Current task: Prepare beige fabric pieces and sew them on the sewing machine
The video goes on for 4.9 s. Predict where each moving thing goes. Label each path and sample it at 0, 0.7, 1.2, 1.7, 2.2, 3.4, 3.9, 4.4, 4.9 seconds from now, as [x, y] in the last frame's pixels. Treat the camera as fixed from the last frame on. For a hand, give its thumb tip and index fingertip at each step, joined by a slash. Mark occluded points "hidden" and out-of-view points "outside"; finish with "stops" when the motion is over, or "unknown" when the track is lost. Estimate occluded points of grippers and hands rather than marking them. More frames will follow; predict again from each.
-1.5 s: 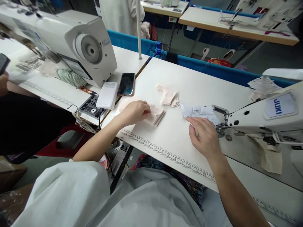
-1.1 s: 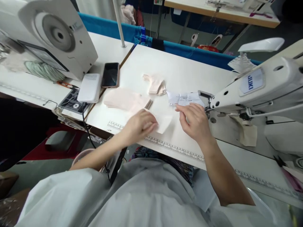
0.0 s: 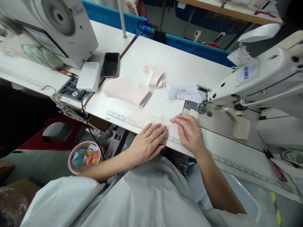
left hand: [163, 146]/[168, 132] [162, 145]/[168, 132] [161, 146]/[170, 133] [160, 147]/[169, 134] [167, 148]/[168, 131] [139, 138]/[141, 123] [139, 136]/[142, 123] [139, 138]/[144, 125] [132, 133]/[139, 129]
right hand: [180, 126]/[172, 120] [181, 126]/[173, 119] [180, 126]/[171, 117] [187, 124]/[177, 114] [172, 127]/[165, 121] [153, 118]/[143, 110] [153, 118]/[142, 111] [176, 121]/[167, 114] [162, 143]/[161, 137]

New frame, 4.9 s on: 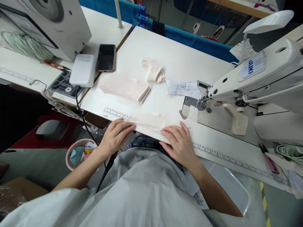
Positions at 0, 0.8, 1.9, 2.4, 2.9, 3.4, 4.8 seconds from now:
long sheer beige fabric piece: [148, 123] [145, 120] [138, 121] [135, 119] [134, 116] [135, 119] [146, 119]
left hand: [130, 131]/[137, 127] [127, 116]/[129, 105] [134, 136]/[135, 122] [134, 137]/[134, 123] [116, 129]/[116, 115] [127, 127]/[130, 115] [147, 140]/[154, 126]
right hand: [161, 140]/[160, 134] [175, 112]/[168, 110] [148, 117]/[136, 110] [140, 114]/[132, 105] [144, 113]/[132, 106] [139, 114]/[130, 105] [175, 120]/[164, 113]

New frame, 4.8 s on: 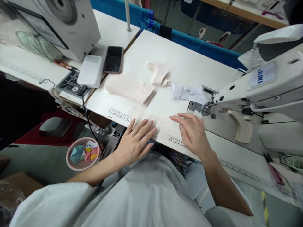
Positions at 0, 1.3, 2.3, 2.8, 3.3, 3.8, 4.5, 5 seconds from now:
long sheer beige fabric piece: [151, 122] [151, 120] [183, 134] [188, 127] [190, 125] [190, 124] [188, 125] [184, 124]
left hand: [152, 143]/[159, 129] [161, 143]/[168, 136] [191, 127]/[186, 128] [201, 114]/[198, 116] [199, 112]/[197, 113] stops
right hand: [181, 125]/[170, 118] [195, 134]/[187, 128] [195, 146]/[186, 143] [210, 132]/[201, 129] [210, 129]/[201, 128] [209, 129]/[201, 129] [212, 126]/[204, 124] [204, 124]/[202, 116]

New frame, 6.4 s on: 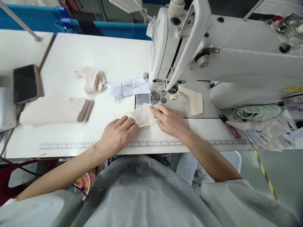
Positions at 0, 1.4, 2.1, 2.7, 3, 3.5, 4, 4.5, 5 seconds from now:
left hand: [135, 127]/[136, 128] [131, 139]/[138, 134] [133, 126]/[140, 118] [191, 115]/[199, 105] [192, 113]/[197, 104] [191, 113]/[196, 104] [191, 112]/[197, 104] [196, 107]/[193, 107] [193, 108]/[191, 110]
right hand: [159, 116]/[150, 107] [159, 117]/[150, 107] [158, 114]/[151, 105] [200, 106]/[199, 107] [204, 104]/[200, 107] [204, 104]/[200, 108] [201, 104]/[198, 108] [205, 103]/[201, 107] [214, 94]/[207, 96]

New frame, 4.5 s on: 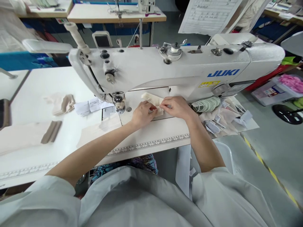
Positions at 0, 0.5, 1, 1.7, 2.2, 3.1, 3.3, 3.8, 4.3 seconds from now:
small sheer beige fabric piece: [158, 105] [157, 105] [156, 106] [128, 153] [129, 142] [133, 137] [132, 137] [131, 139] [129, 143]
left hand: [155, 110]/[155, 111] [154, 111]/[153, 114] [158, 107]/[160, 104] [133, 146]/[135, 143] [128, 138]/[131, 139] [135, 162]/[137, 147] [131, 162]/[134, 147] [131, 166]/[133, 149] [133, 168]/[133, 151]
right hand: [162, 105]/[161, 109] [165, 97]/[162, 100] [174, 96]/[167, 96] [136, 134]/[137, 134] [134, 125]/[135, 126] [142, 135]/[136, 130] [137, 139]/[133, 131] [136, 137]/[132, 129] [133, 147]/[127, 138]

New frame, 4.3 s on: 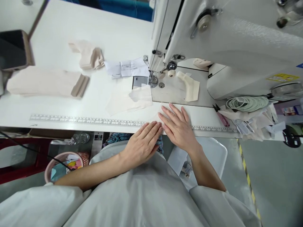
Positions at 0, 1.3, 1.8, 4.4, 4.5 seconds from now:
left hand: [159, 144]/[163, 128] [153, 143]/[158, 127] [152, 142]/[158, 126] [147, 143]/[145, 135] [148, 142]/[148, 140]
right hand: [163, 124]/[158, 115] [158, 121]/[152, 111] [160, 120]/[154, 110] unknown

